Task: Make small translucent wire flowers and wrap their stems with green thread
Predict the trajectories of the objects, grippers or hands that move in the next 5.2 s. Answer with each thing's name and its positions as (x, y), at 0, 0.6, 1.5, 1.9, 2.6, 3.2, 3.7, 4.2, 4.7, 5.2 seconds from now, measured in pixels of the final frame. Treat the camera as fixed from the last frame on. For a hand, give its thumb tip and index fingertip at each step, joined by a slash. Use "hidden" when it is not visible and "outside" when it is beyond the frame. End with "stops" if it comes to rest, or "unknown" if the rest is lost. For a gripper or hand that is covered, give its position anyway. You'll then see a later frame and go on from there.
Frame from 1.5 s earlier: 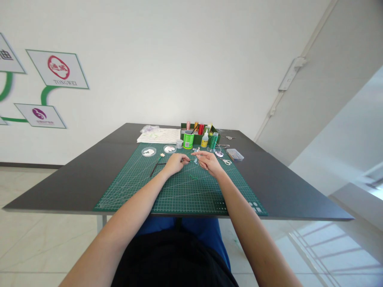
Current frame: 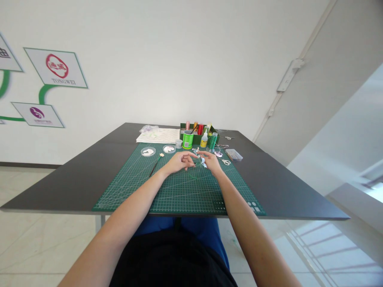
translucent pale blue wire flower sprig: (201, 163) (198, 157) (182, 139) (178, 137) (179, 139) (190, 148) (191, 148) (190, 149) (189, 150) (189, 152)
thin green thread: (199, 158) (202, 158) (208, 154) (212, 155) (215, 156) (193, 152) (192, 154) (190, 154) (189, 155) (189, 157)
left hand: (197, 166)/(197, 159) (193, 159)/(195, 156) (182, 147)/(181, 143) (177, 145)/(176, 140) (178, 145)/(177, 141) (190, 154)/(190, 150) (189, 154)/(189, 150) (188, 154)/(189, 151) (186, 155)/(188, 152) (184, 155)/(187, 153)
right hand: (198, 155)/(196, 154) (204, 158)/(201, 157) (212, 158)/(209, 156) (217, 160)/(215, 158) (220, 157)/(224, 152) (193, 159)/(193, 148) (190, 160)/(187, 153) (192, 158)/(187, 154) (193, 159)/(188, 157) (192, 159)/(188, 159)

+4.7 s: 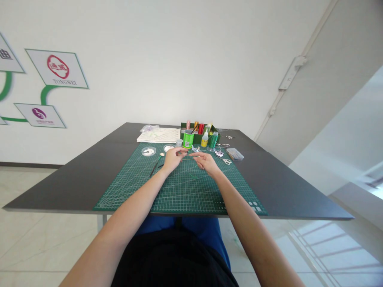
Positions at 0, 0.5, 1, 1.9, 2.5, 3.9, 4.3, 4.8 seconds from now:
translucent pale blue wire flower sprig: (189, 150) (189, 151) (188, 152) (193, 162) (199, 171) (198, 158) (192, 151) (187, 146)
thin green thread: (190, 155) (189, 157) (188, 158) (194, 155) (197, 155) (200, 159) (193, 158) (192, 159)
left hand: (187, 155)/(189, 151) (185, 155)/(188, 152) (184, 155)/(186, 154) (188, 164)/(189, 164) (193, 173)/(195, 172) (195, 160)/(192, 158) (191, 155)/(190, 152) (185, 152)/(186, 149)
right hand: (193, 158)/(188, 156) (193, 159)/(189, 158) (192, 160)/(188, 159) (199, 155)/(194, 154) (200, 153)/(196, 151) (198, 159)/(195, 159) (198, 160)/(194, 161) (196, 162)/(192, 162)

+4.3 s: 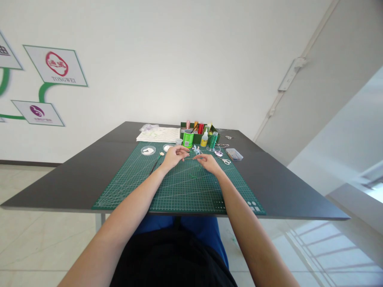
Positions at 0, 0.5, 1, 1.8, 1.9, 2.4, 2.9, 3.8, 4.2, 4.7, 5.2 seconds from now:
translucent pale blue wire flower sprig: (192, 151) (187, 145) (185, 144) (182, 141) (182, 141) (176, 138) (178, 139) (184, 142) (189, 146) (189, 149) (189, 153)
thin green thread: (193, 158) (192, 159) (194, 159) (207, 154) (208, 155) (214, 154) (218, 154) (211, 149) (191, 151) (189, 153) (187, 159)
left hand: (191, 155)/(189, 151) (184, 152)/(186, 148) (183, 150)/(183, 147) (180, 147)/(180, 144) (180, 147)/(180, 144) (175, 143)/(174, 140) (176, 144)/(176, 141) (182, 148)/(182, 145) (187, 153)/(188, 150) (185, 154)/(187, 150) (184, 157)/(187, 154)
right hand: (197, 160)/(193, 160) (196, 161)/(192, 162) (198, 162)/(194, 162) (210, 157)/(207, 156) (212, 157)/(210, 156) (219, 154)/(219, 152) (224, 155)/(228, 150) (215, 153)/(214, 148) (189, 159)/(188, 150) (192, 157)/(187, 155) (192, 161)/(186, 161)

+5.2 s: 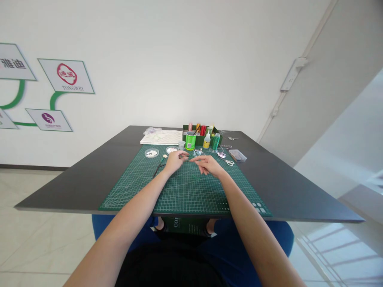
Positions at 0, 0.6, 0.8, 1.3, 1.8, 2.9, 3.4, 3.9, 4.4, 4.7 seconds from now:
translucent pale blue wire flower sprig: (192, 155) (198, 165) (199, 166) (201, 167) (201, 162) (193, 149) (190, 148) (188, 148) (187, 149) (187, 152)
thin green thread: (190, 160) (196, 157) (196, 156) (198, 156) (198, 157) (194, 160) (192, 161) (192, 162) stops
left hand: (187, 158)/(189, 156) (194, 167)/(195, 167) (195, 168)/(196, 167) (197, 169)/(197, 168) (196, 165)/(195, 163) (190, 155)/(192, 152) (187, 153)/(188, 150) (184, 153)/(186, 150) (182, 154)/(185, 151) (183, 155)/(186, 153)
right hand: (194, 162)/(189, 162) (201, 156)/(196, 156) (202, 154)/(196, 152) (201, 154)/(197, 153) (200, 158)/(196, 157) (198, 161)/(194, 162) (197, 162)/(193, 163) stops

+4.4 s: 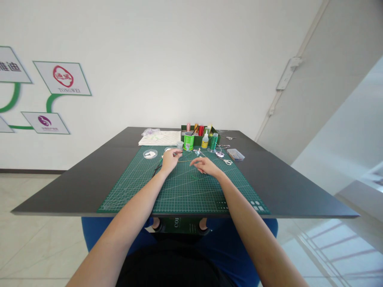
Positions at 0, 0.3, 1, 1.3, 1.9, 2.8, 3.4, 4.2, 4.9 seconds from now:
translucent pale blue wire flower sprig: (185, 150) (185, 152) (182, 151) (185, 155) (195, 165) (200, 168) (199, 163) (197, 160) (192, 152)
thin green thread: (190, 164) (190, 165) (190, 165) (191, 161) (196, 156) (196, 157) (195, 160) (198, 160) (198, 154)
left hand: (181, 155)/(183, 152) (181, 156)/(184, 154) (177, 155)/(181, 153) (180, 159)/(184, 157) (190, 166)/(193, 166) (195, 170)/(196, 168) (195, 166)/(196, 164) (193, 163)/(192, 161) (189, 158)/(189, 155)
right hand: (194, 165)/(190, 166) (194, 165)/(190, 166) (194, 165)/(191, 166) (196, 162)/(192, 162) (201, 154)/(197, 151) (199, 156)/(195, 153) (198, 161)/(193, 159) (197, 163)/(192, 161) (200, 157)/(196, 155)

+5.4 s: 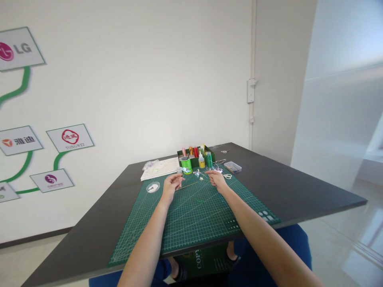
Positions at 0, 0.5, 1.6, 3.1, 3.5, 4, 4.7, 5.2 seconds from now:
translucent pale blue wire flower sprig: (184, 172) (181, 170) (178, 171) (184, 172) (190, 175) (191, 177) (187, 178) (189, 179)
thin green thread: (205, 173) (209, 171) (217, 170) (206, 170) (192, 179) (191, 181) (191, 185) (191, 186)
left hand: (183, 179)/(183, 175) (181, 177)/(180, 174) (178, 176)/(177, 173) (182, 177)/(183, 174) (188, 182)/(190, 179) (188, 181)/(189, 178) (184, 183)/(186, 180) (185, 185)/(188, 182)
right hand: (207, 175)/(204, 172) (210, 173)/(208, 171) (222, 169)/(221, 168) (208, 171)/(208, 168) (193, 186)/(188, 178) (194, 184)/(190, 182) (196, 187)/(191, 187) (195, 187)/(191, 187)

